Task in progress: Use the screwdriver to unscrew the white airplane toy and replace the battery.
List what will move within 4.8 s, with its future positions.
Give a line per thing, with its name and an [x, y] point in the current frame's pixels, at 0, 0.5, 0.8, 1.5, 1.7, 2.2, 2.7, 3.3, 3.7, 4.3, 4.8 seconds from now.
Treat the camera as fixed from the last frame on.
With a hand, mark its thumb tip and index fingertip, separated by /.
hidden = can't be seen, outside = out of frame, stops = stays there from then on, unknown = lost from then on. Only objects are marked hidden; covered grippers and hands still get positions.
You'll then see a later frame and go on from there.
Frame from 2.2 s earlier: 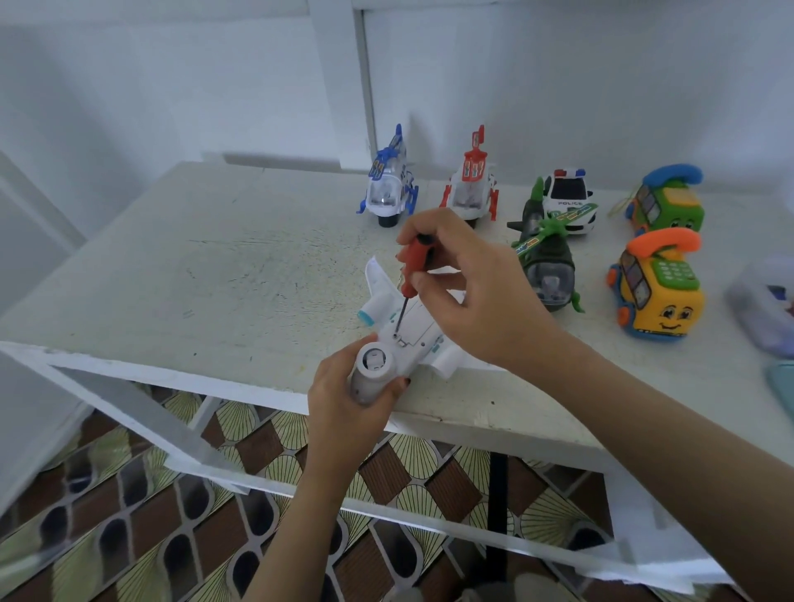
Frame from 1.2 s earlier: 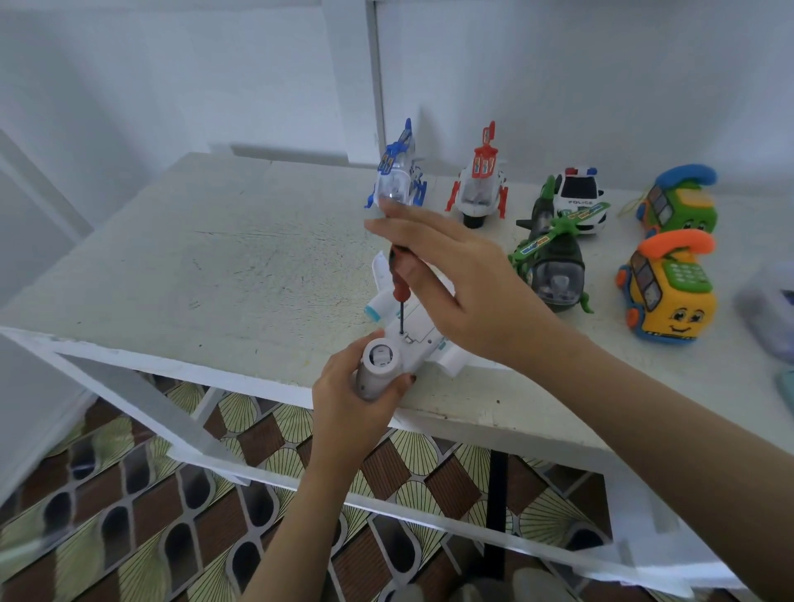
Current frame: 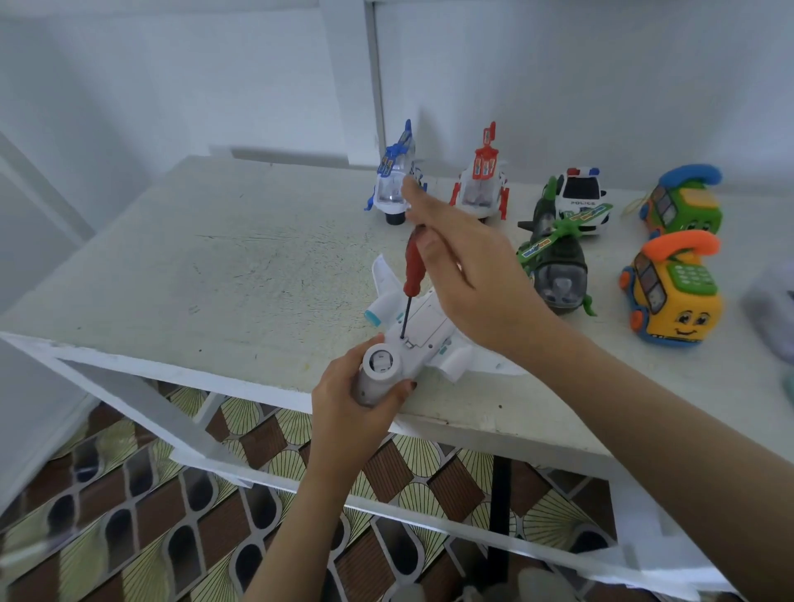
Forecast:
red-handled screwdriver: [413, 281] [420, 281] [427, 289] [420, 279] [422, 283] [418, 280] [409, 288] [418, 293] [423, 288] [433, 285] [440, 289]
right hand: [424, 222]/[408, 181] [424, 227]/[403, 185] [398, 239]/[399, 197] [426, 225]/[416, 169] [398, 233]/[402, 186] [413, 223]/[409, 174] [398, 251]/[373, 223] [393, 255]/[387, 223] [405, 254]/[402, 192] [408, 237]/[402, 200] [418, 257]/[409, 216]

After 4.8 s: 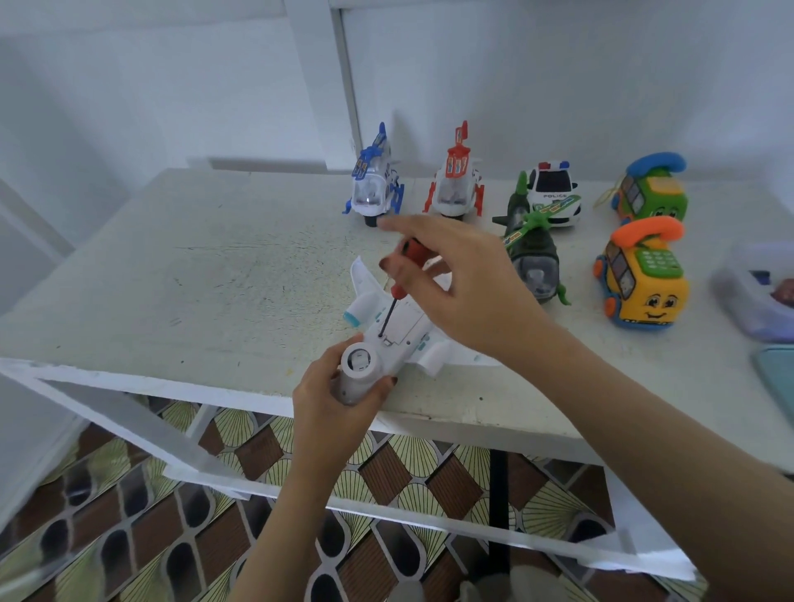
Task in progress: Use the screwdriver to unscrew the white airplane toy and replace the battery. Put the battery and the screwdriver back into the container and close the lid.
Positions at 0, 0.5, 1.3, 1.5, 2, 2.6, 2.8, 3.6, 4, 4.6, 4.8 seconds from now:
white toy airplane: [402, 325] [402, 320] [400, 315] [399, 314] [369, 272] [411, 212] [414, 251] [399, 281] [397, 279] [399, 276] [392, 279]
red-handled screwdriver: [402, 283] [475, 231] [482, 342] [488, 346] [525, 344] [525, 344] [525, 344] [525, 344] [525, 344] [524, 351] [632, 300]
left hand: [391, 381]/[363, 339] [388, 382]/[364, 343] [377, 379]/[356, 342] [389, 377]/[356, 343] [356, 342]/[325, 322] [390, 285]/[357, 256] [383, 297]/[379, 274] [376, 307]/[382, 299] [375, 300]/[369, 292] [442, 256]/[443, 230] [547, 261]/[556, 237]
right hand: [386, 255]/[376, 215] [451, 238]/[456, 207] [471, 341]/[461, 315] [481, 339]/[480, 328] [455, 324]/[454, 324] [391, 284]/[415, 270] [384, 283]/[428, 293] [386, 319]/[409, 293] [424, 311]/[426, 291] [508, 360]/[518, 347] [595, 303]/[603, 271]

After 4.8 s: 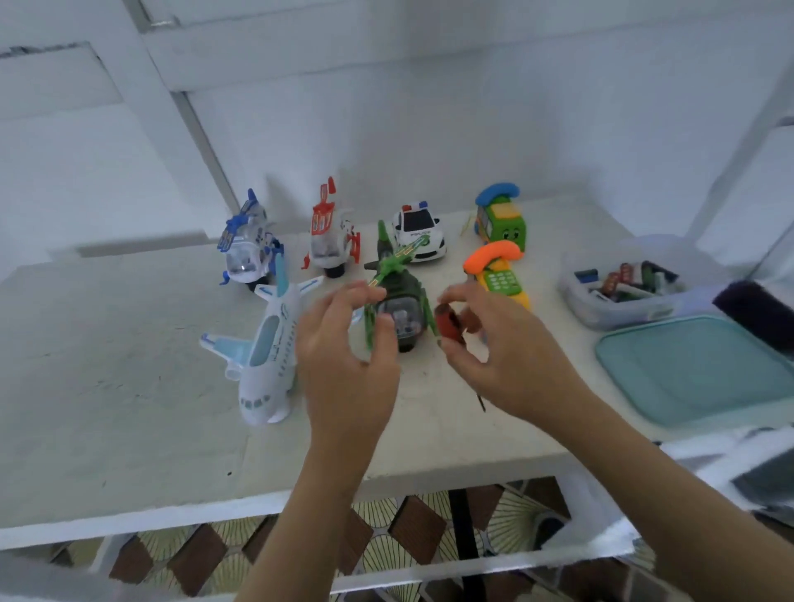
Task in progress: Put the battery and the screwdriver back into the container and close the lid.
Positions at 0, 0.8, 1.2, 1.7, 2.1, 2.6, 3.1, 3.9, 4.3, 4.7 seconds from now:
red-handled screwdriver: [454, 335] [717, 256] [719, 265] [742, 267] [764, 269] [764, 269] [764, 269] hidden hidden hidden
teal container lid: [695, 366] [695, 366] [700, 358] [734, 261] [726, 213] [657, 235] [641, 263] [640, 267] stops
left hand: [381, 312]/[382, 290] [613, 339]/[597, 329] [602, 318]/[622, 312] [607, 226]/[648, 206] [616, 214]/[642, 185] [607, 280]/[637, 262] [607, 300]/[623, 284] [590, 287]/[576, 254] [568, 252]/[549, 283] [558, 261]/[544, 279]
right hand: [438, 339]/[437, 309] [706, 247]/[713, 247] [708, 260]/[697, 241] [724, 243]/[713, 243] [752, 206]/[717, 233] [701, 206]/[682, 206] [690, 226]/[687, 248] [708, 231]/[685, 240] [698, 242]/[729, 278] [701, 242]/[736, 274]

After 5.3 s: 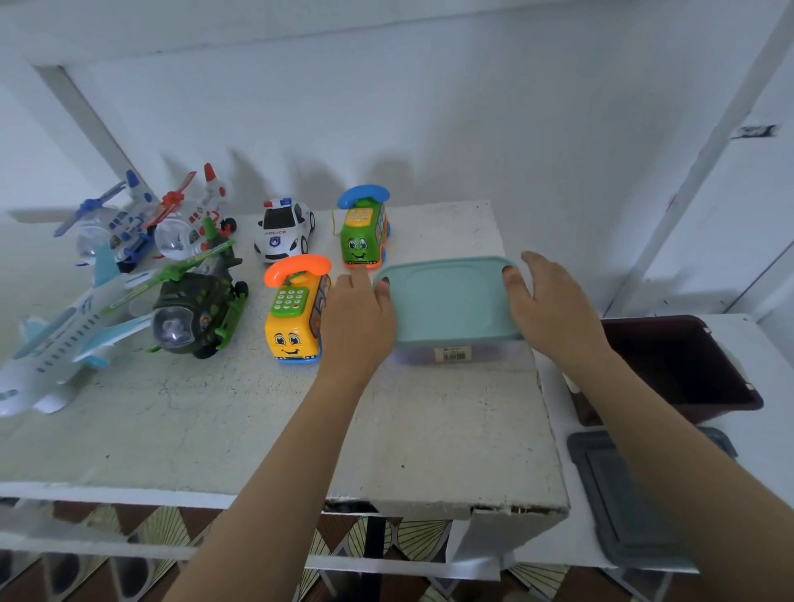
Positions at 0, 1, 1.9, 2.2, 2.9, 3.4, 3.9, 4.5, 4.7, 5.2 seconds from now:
teal container lid: [449, 300] [449, 302] [449, 303] [448, 303] [448, 303] [446, 306] [559, 273] [703, 318] [685, 338] [652, 369]
clear plastic battery container: [450, 351] [450, 344] [447, 348] [447, 349] [448, 346] [440, 320] [598, 271] [788, 318] [752, 340] hidden
left hand: [377, 276]/[362, 271] [389, 260]/[374, 263] [373, 269]/[368, 267] [372, 288]/[361, 271] [373, 288]/[367, 277] [381, 298]/[396, 275] [504, 252]/[517, 233] [666, 296]/[676, 288] [646, 317]/[657, 315] [623, 354]/[631, 348]
right hand: [509, 261]/[517, 251] [504, 253]/[528, 274] [526, 259]/[526, 287] [524, 287]/[527, 288] [525, 291]/[525, 292] [513, 288]/[505, 306] [639, 256]/[619, 279] [766, 301]/[743, 307] [740, 322]/[720, 326] [690, 356]/[683, 368]

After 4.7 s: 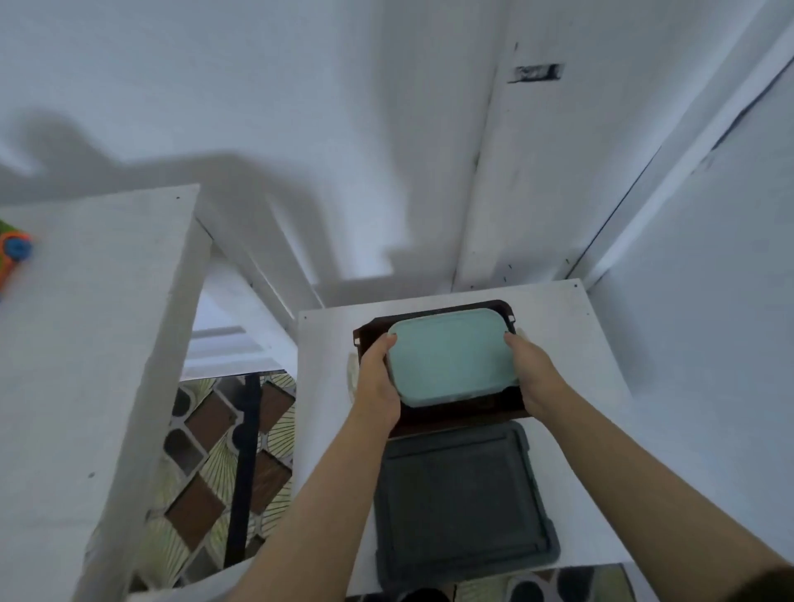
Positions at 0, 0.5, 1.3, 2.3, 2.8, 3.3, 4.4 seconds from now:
teal container lid: [450, 355] [447, 373] [443, 368] [444, 373] [444, 373] hidden hidden
dark gray bin lid: [462, 504] [462, 504] [462, 504] [462, 492] [473, 487] [452, 357] [444, 366]
left hand: [396, 341]/[410, 336] [409, 365]/[417, 357] [395, 382]/[396, 356] [383, 513]/[383, 498] [369, 508]/[365, 499] [363, 364]/[345, 343] [366, 390]/[356, 383]
right hand: [504, 335]/[495, 334] [485, 356]/[485, 363] [497, 367]/[491, 357] [540, 483]/[549, 464] [556, 476]/[555, 471] [539, 351]/[543, 338] [529, 355]/[530, 346]

